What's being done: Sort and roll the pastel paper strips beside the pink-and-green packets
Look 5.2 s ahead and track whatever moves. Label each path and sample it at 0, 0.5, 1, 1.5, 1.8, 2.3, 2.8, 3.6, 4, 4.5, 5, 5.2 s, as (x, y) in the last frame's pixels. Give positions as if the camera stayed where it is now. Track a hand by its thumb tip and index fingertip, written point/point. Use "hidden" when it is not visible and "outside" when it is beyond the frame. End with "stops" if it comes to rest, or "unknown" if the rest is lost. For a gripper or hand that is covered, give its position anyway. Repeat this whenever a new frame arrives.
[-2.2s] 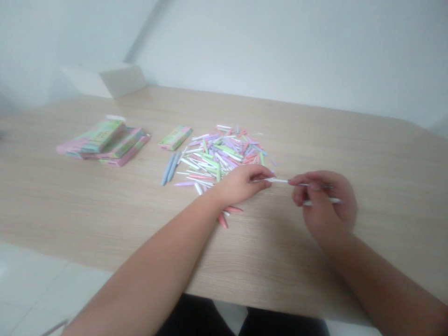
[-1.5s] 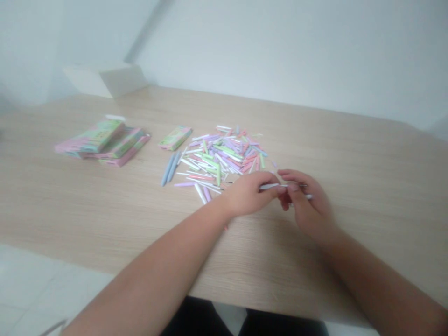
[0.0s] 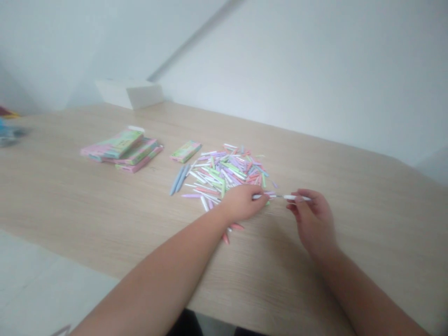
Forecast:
white pen with refill: (266, 196) (267, 196) (267, 197) (269, 201) (270, 201) (271, 204) (271, 206) (273, 205) (273, 206) (274, 207) (278, 207) (273, 210)
white pen barrel: (297, 198) (302, 198) (301, 198) (284, 203) (283, 203) (282, 205) hidden hidden hidden hidden hidden hidden
left hand: (269, 196)/(264, 201) (270, 197)/(263, 202) (270, 197)/(265, 202) (272, 203)/(267, 205) (265, 203)/(267, 199) (268, 206)/(267, 204) (269, 207)/(266, 205) (269, 207)/(265, 205) (269, 208)/(266, 206) stops
right hand: (296, 196)/(299, 192) (301, 196)/(304, 192) (298, 196)/(301, 193) (280, 202)/(281, 200) (278, 203)/(278, 200) (277, 205)/(278, 203) (278, 206)/(277, 210) (278, 211)/(277, 209) (280, 208)/(280, 215) (281, 209)/(281, 215) (286, 203)/(286, 220) (280, 208)/(280, 210)

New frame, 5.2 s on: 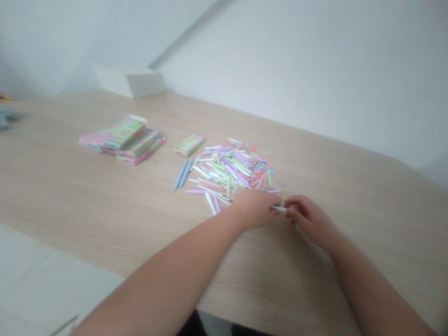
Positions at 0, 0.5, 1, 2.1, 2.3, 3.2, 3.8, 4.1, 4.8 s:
white pen with refill: (280, 209) (278, 203) (281, 206) (260, 196) (259, 195) (259, 197) (263, 200) (265, 204) (267, 199)
left hand: (279, 209)/(273, 208) (275, 207)/(271, 205) (277, 205)/(273, 203) (248, 170)/(253, 180) (245, 168)/(252, 178) (247, 168)/(251, 177) (268, 177)/(264, 186) (275, 188)/(270, 195) (279, 189)/(271, 199)
right hand: (288, 208)/(286, 210) (291, 210)/(292, 192) (289, 208)/(284, 195) (269, 218)/(271, 214) (268, 225)/(268, 210) (267, 228)/(265, 207) (290, 208)/(281, 196) (285, 209)/(275, 199) (280, 211)/(272, 200)

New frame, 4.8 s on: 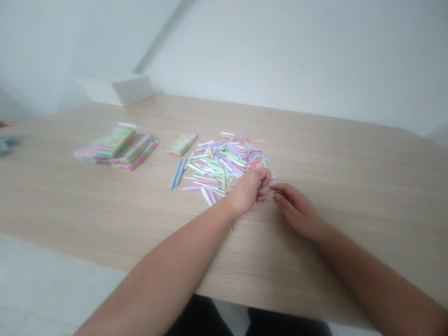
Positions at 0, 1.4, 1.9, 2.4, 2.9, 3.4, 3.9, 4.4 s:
left hand: (269, 174)/(263, 185) (249, 157)/(251, 173) (238, 151)/(248, 170) (240, 153)/(249, 170) (246, 158)/(248, 171) (253, 161)/(255, 177) (241, 155)/(249, 172) (237, 150)/(250, 172)
right hand: (275, 196)/(267, 187) (256, 211)/(264, 226) (259, 216)/(261, 219) (261, 209)/(264, 218) (259, 216)/(261, 221) (257, 220)/(256, 222) (257, 218)/(252, 223) (262, 208)/(260, 204)

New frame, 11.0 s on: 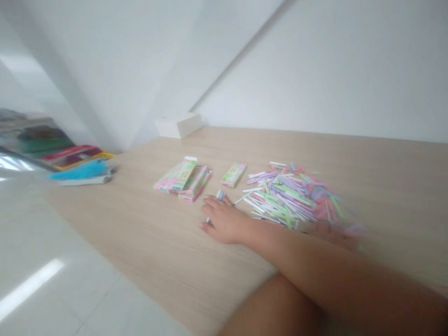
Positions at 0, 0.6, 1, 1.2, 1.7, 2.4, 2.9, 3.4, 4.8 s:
pile of pastel pen parts: (293, 197) (288, 202) (286, 202) (284, 203) (284, 204) (279, 206) (280, 206) (280, 206) (302, 210)
right hand: (200, 227)/(200, 211) (290, 168)/(292, 162) unknown

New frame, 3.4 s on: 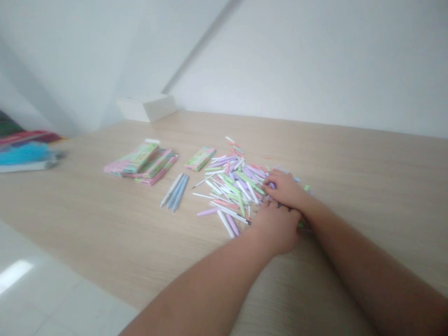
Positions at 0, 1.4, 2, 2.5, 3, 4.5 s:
pile of pastel pen parts: (242, 188) (259, 190) (257, 188) (255, 187) stops
small white pen insert: (310, 234) (310, 234) (310, 234) (268, 239) (275, 229) (274, 217)
left hand: (298, 226)/(294, 217) (256, 189)/(261, 187) (241, 201)/(248, 196) (248, 202)/(251, 203) (257, 222)/(258, 218) (261, 214)/(264, 216)
right hand: (263, 185)/(264, 187) (275, 236)/(266, 231) (268, 261)/(256, 257) (271, 245)/(264, 241) (275, 232)/(271, 228) (277, 222)/(275, 220)

